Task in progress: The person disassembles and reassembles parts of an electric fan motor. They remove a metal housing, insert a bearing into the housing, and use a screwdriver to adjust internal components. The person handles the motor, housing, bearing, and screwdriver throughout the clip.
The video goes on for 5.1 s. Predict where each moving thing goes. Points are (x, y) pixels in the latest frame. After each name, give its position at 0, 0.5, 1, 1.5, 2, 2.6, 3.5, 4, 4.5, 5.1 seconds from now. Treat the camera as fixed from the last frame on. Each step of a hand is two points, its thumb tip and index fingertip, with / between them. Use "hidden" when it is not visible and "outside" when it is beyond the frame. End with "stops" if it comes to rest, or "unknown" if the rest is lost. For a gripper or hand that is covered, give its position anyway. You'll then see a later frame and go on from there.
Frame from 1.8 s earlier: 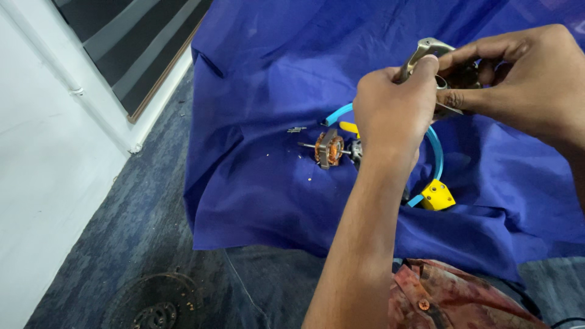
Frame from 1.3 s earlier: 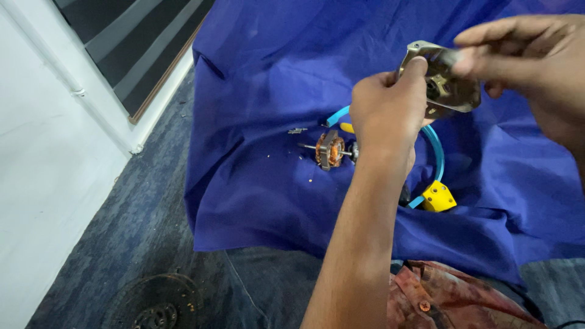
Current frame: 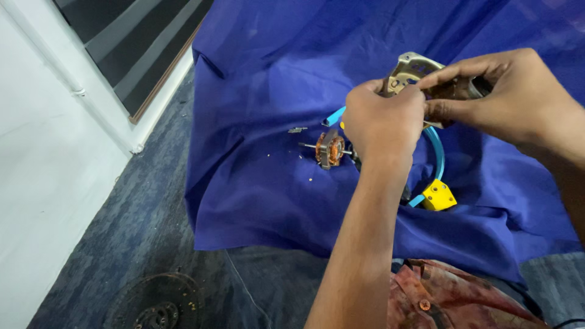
perforated metal motor housing: (420, 89) (422, 87) (422, 90) (424, 94) (419, 94) (419, 92) (420, 92) (419, 91) (421, 88) (460, 92)
round silver bearing ring: (479, 87) (483, 79) (475, 83) (468, 89) (470, 88) (471, 86) (469, 64) (470, 85) (460, 96) hidden
left hand: (410, 92)/(400, 90) (404, 79)/(400, 86) (404, 83)/(402, 89) (422, 92)/(406, 91) (415, 93)/(397, 93) (410, 93)/(406, 94) (389, 77)/(399, 87) (399, 76)/(399, 82) (396, 82)/(402, 71) (441, 89)/(444, 74)
right hand: (434, 107)/(428, 89) (436, 80)/(436, 65) (434, 91)/(429, 89) (431, 93)/(428, 87) (425, 94)/(422, 86) (425, 92)/(423, 81) (487, 59)/(465, 57) (433, 95)/(432, 88) (437, 103)/(425, 93) (431, 111)/(410, 108)

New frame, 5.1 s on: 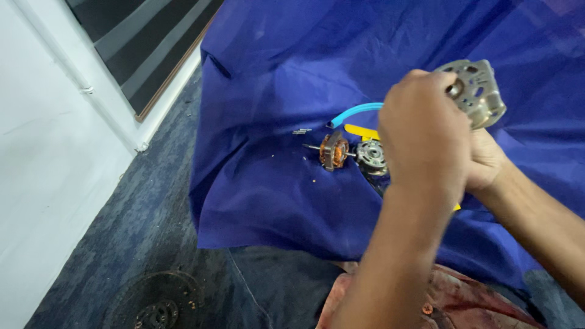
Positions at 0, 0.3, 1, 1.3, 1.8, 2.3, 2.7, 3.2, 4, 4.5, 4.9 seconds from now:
perforated metal motor housing: (468, 93) (493, 83) (428, 87) (429, 92) (425, 95) (424, 98) (422, 102) (426, 100) stops
left hand: (449, 90)/(453, 74) (500, 90)/(453, 24) (435, 77)/(424, 94) (434, 93)/(406, 95) (426, 101)/(395, 98) (426, 100)/(394, 96) (422, 102)/(387, 94) (423, 99)/(388, 90) (427, 100)/(393, 85) (422, 98)/(395, 85) (421, 102)/(384, 86)
right hand: (437, 111)/(417, 108) (436, 112)/(422, 106) (441, 94)/(432, 89) (447, 95)/(450, 82) (438, 100)/(435, 90) (435, 104)/(431, 90) (436, 114)/(428, 94) (435, 115)/(433, 92) (439, 113)/(434, 88) (439, 116)/(440, 85) (436, 113)/(434, 91)

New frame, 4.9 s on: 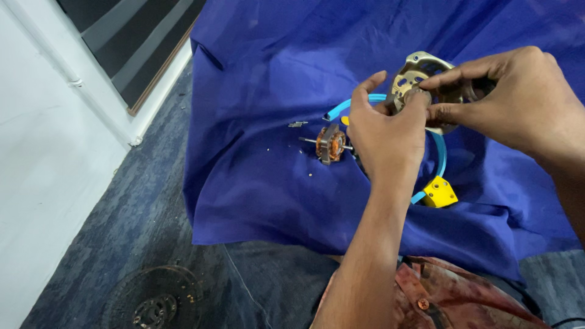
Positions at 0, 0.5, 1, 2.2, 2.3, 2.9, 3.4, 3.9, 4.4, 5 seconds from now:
perforated metal motor housing: (425, 91) (423, 96) (421, 98) (403, 105) (404, 105) (403, 105) (395, 109) (393, 109) (389, 111) (358, 111)
round silver bearing ring: (473, 89) (471, 90) (474, 80) (461, 74) (465, 72) (452, 84) (457, 78) (445, 97) (445, 101) (388, 152)
left hand: (421, 96)/(383, 79) (418, 91)/(391, 85) (409, 86)/(389, 87) (384, 93)/(372, 97) (383, 94)/(373, 98) (383, 95)/(374, 100) (379, 98)/(369, 103) (375, 103)/(366, 105) (363, 103)/(363, 106) (331, 112)/(338, 114)
right hand: (436, 108)/(434, 85) (433, 110)/(427, 88) (440, 98)/(436, 83) (451, 77)/(447, 74) (455, 74)/(450, 82) (440, 96)/(443, 88) (430, 91)/(440, 74) (428, 110)/(433, 100) (426, 116)/(429, 99) (386, 165)/(384, 151)

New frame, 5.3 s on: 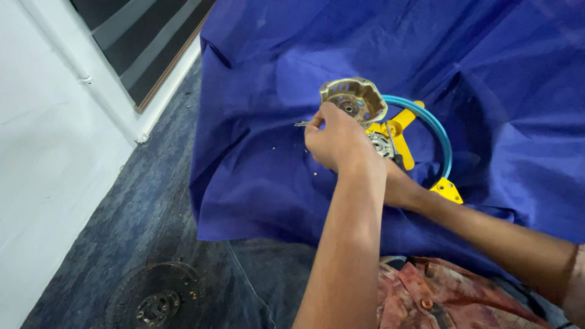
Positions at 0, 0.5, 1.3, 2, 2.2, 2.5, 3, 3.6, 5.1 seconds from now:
perforated metal motor housing: (353, 103) (355, 104) (377, 104) (395, 103) (396, 107) (398, 108) (398, 109) (394, 106) (414, 102)
round silver bearing ring: hidden hidden (396, 100) (395, 106) (395, 110) (395, 112) (395, 113) (387, 111) (404, 104)
left hand: (327, 104)/(331, 106) (326, 105)/(334, 106) (355, 100)/(356, 100) (375, 99)/(374, 98) (375, 104)/(376, 103) (376, 105)/(377, 102) (378, 100)/(377, 103) (392, 106)/(368, 102) (410, 104)/(381, 100)
right hand: (355, 188)/(349, 169) (358, 189)/(352, 172) (402, 119)/(395, 88) (404, 125)/(394, 91) (404, 130)/(392, 97) (404, 130)/(392, 99) (403, 131)/(392, 99) (405, 122)/(393, 84) (421, 105)/(409, 100)

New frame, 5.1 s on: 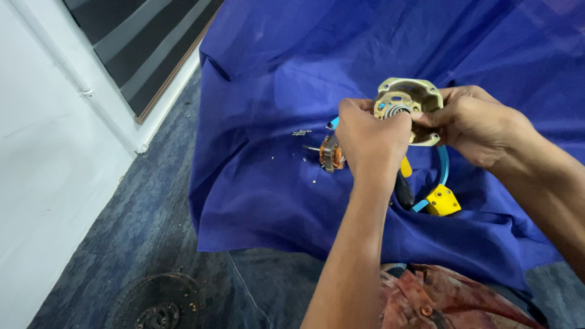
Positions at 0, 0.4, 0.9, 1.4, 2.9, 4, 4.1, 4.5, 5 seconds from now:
perforated metal motor housing: (409, 111) (401, 119) (403, 116) (428, 83) (417, 71) (441, 61) (440, 62) (433, 68) (403, 96)
round silver bearing ring: (399, 113) (400, 126) (398, 121) (420, 82) hidden hidden hidden hidden hidden
left hand: (404, 114)/(376, 110) (394, 116)/(391, 122) (397, 114)/(371, 111) (429, 82)/(394, 68) (430, 56)/(384, 57) (440, 56)/(399, 56) (436, 62)/(396, 58) (426, 71)/(407, 63) (410, 89)/(392, 89)
right hand: (416, 114)/(405, 109) (405, 112)/(399, 123) (406, 110)/(395, 114) (430, 77)/(431, 61) (467, 99)/(471, 43) (483, 59)/(476, 21) (483, 58)/(475, 20) (480, 61)/(474, 23) (433, 78)/(409, 68)

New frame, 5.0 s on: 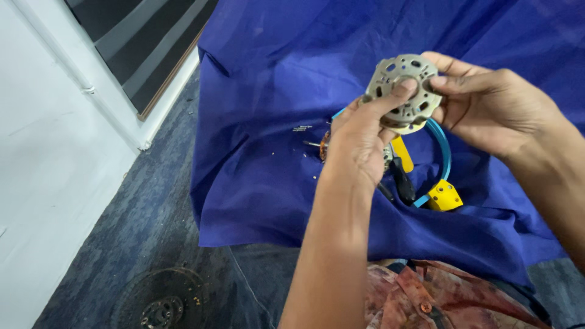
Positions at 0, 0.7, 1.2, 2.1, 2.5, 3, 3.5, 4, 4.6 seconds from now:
perforated metal motor housing: (404, 91) (340, 116) (354, 110) (388, 73) (400, 71) (378, 77) (380, 69) (388, 66) (402, 65)
black-handled screwdriver: (399, 176) (399, 171) (408, 156) (429, 142) (439, 137) (442, 129) (463, 115) stops
left hand: (411, 85)/(393, 84) (335, 105)/(333, 102) (346, 101)/(340, 99) (389, 71)/(366, 62) (401, 67)/(379, 60) (362, 73)/(365, 65) (368, 62)/(368, 54) (377, 63)/(376, 52) (394, 60)/(382, 54)
right hand: (434, 73)/(410, 62) (394, 167)/(397, 162) (402, 153)/(405, 151) (430, 124)/(405, 128) (442, 123)/(420, 122) (440, 112)/(412, 111) (463, 105)/(432, 102) (476, 112)/(443, 110) (477, 114)/(445, 110)

